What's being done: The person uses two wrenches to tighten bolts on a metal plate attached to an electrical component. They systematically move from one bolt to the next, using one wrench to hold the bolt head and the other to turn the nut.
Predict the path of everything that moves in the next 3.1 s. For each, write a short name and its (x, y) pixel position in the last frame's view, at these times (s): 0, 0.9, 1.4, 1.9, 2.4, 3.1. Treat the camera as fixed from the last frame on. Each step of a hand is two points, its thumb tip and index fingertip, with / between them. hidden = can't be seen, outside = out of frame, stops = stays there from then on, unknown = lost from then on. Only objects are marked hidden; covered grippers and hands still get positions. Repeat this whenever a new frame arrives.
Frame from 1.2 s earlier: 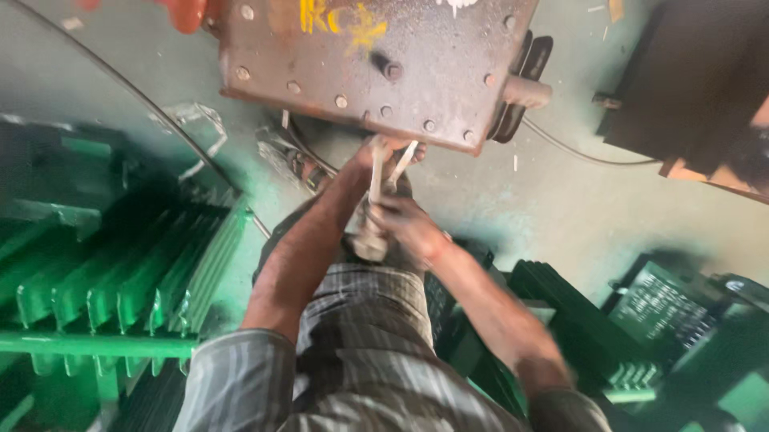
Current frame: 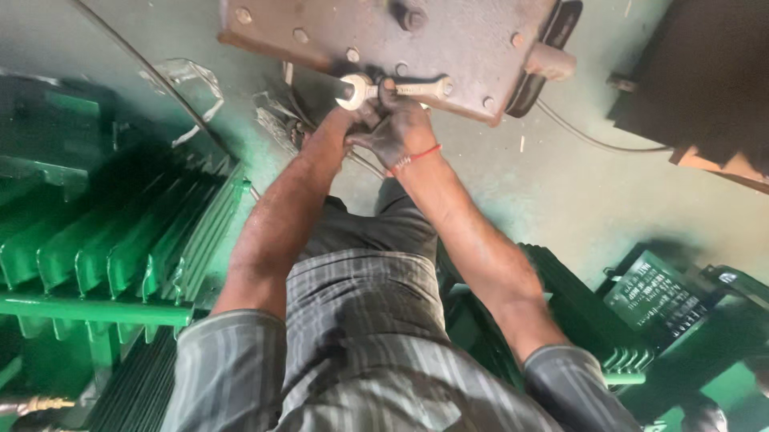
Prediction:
silver open-end wrench: (396, 89) (452, 67) (474, 107) (469, 96) (441, 113) (464, 82)
silver open-end wrench: hidden (393, 137) (402, 132) (393, 126) (397, 117) (408, 118)
left hand: (405, 96)/(418, 91) (416, 110)/(423, 110) (426, 101)/(434, 105) (418, 48)/(423, 93) (418, 52)/(438, 92) (434, 90)/(429, 91)
right hand: (386, 93)/(373, 99) (475, 59)/(482, 55) (486, 111)/(496, 111) (467, 117)/(486, 99) (439, 142)/(450, 149) (489, 79)/(514, 58)

